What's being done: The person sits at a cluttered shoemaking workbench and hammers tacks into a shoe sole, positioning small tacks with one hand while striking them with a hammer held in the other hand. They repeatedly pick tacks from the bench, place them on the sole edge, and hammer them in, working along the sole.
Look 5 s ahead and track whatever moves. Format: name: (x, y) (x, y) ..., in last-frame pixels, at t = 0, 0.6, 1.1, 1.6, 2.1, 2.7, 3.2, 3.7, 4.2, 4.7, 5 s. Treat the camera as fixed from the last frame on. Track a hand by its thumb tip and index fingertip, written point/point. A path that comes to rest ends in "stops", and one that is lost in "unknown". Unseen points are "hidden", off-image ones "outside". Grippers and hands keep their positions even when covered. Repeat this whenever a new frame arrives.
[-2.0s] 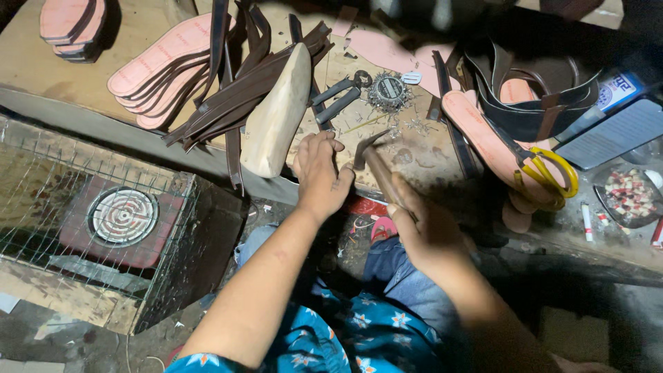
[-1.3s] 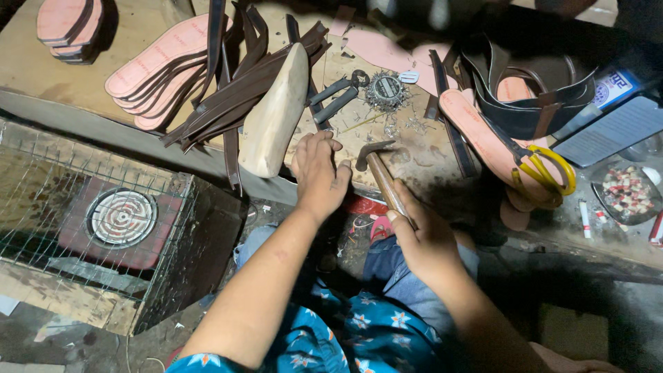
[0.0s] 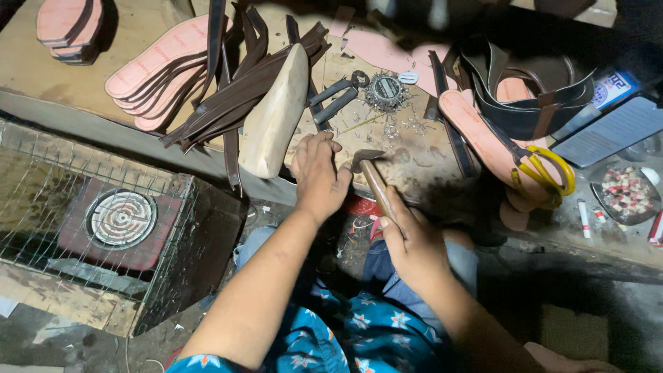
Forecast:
wooden-handled hammer: (377, 185) (386, 183) (377, 184) (424, 150) (434, 144) stops
thin yellow stick: (362, 124) (362, 124) (362, 124) (362, 124) (362, 124) (362, 124) (362, 124) (362, 124) (416, 147) (421, 159) (421, 159)
left hand: (346, 169)/(337, 148) (346, 167)/(337, 148) (346, 168)/(336, 148) (345, 170)/(342, 157) (340, 156)/(339, 153) (363, 140)/(367, 127) (352, 146)/(352, 140) (356, 141)/(348, 135) (399, 160)/(396, 157) (372, 146)/(368, 133) (364, 141)/(362, 134)
right hand: (385, 223)/(394, 190) (392, 222)/(401, 190) (386, 221)/(393, 189) (425, 183)/(438, 159) (430, 173)/(444, 159) stops

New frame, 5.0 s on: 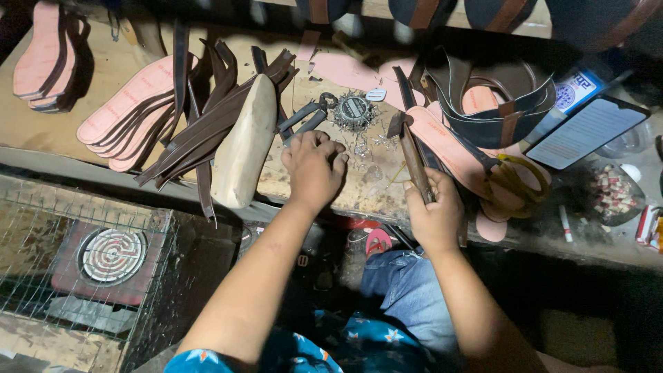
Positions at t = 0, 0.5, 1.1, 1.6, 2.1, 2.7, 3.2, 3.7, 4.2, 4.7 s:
left hand: (340, 159)/(338, 153) (337, 155)/(340, 146) (324, 159)/(325, 143) (336, 165)/(334, 157) (331, 138)/(327, 139) (340, 165)/(344, 153) (343, 158)/(347, 158) (348, 137)/(355, 128) (340, 151)/(345, 150) (320, 150)/(328, 139)

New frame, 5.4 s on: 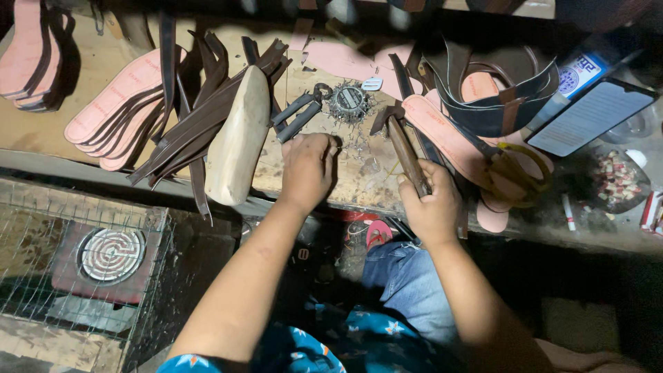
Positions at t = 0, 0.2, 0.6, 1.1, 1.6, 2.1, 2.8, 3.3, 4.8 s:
wooden-handled hammer: (404, 149) (403, 149) (404, 148) (403, 149) (403, 149) (406, 147) (369, 197) (369, 191) (362, 192)
left hand: (331, 151)/(334, 147) (331, 158)/(338, 149) (326, 152)/(332, 150) (334, 125)/(336, 128) (331, 124)/(334, 120) (316, 186)/(321, 175) (328, 176)/(317, 169) stops
right hand: (402, 178)/(419, 163) (403, 179)/(419, 163) (403, 179)/(418, 164) (402, 179)/(418, 165) (402, 179)/(417, 165) (406, 179)/(418, 164) (379, 232)/(384, 198) (380, 232)/(388, 198) (371, 230)/(377, 197)

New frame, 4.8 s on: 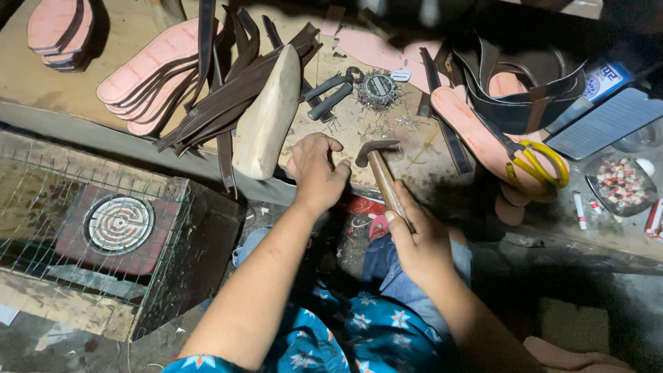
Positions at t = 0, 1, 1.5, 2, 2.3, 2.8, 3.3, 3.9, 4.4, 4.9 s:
wooden-handled hammer: (383, 178) (379, 176) (379, 180) (377, 182) (378, 182) (407, 161) (379, 182) (432, 138) stops
left hand: (345, 166)/(337, 150) (345, 164)/(337, 148) (344, 166)/(336, 146) (346, 165)/(337, 148) (345, 165)/(337, 147) (345, 165)/(340, 154) (347, 166)/(338, 155) (344, 166)/(344, 162) (342, 138)/(344, 129) (362, 137)/(360, 133)
right hand: (389, 216)/(397, 184) (392, 213)/(396, 183) (390, 218)/(398, 185) (387, 219)/(393, 187) (387, 220)/(394, 186) (407, 195)/(422, 163) (392, 217)/(397, 186) (426, 169)/(442, 152) stops

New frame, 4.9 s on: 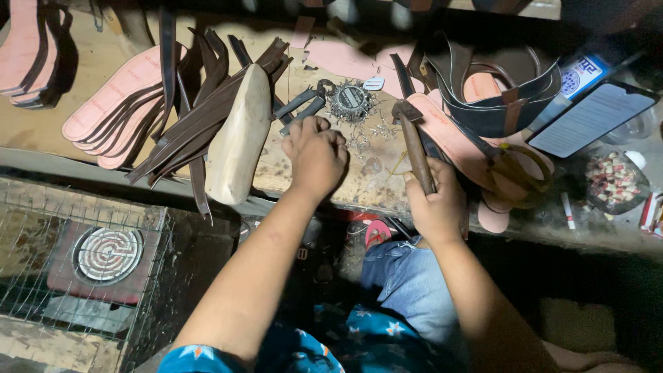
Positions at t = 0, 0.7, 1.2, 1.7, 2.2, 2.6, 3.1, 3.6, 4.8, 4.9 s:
wooden-handled hammer: (413, 145) (415, 143) (416, 142) (418, 139) (380, 183) (365, 190) (358, 193) stops
left hand: (342, 149)/(339, 145) (333, 145)/(334, 140) (329, 164)/(334, 158) (310, 189)/(308, 165) (324, 181)/(299, 164) stops
right hand: (407, 177)/(424, 163) (410, 174)/(425, 160) (412, 173)/(430, 158) (412, 172)/(426, 159) (389, 218)/(394, 187) (375, 224)/(378, 189) (368, 229)/(368, 195) stops

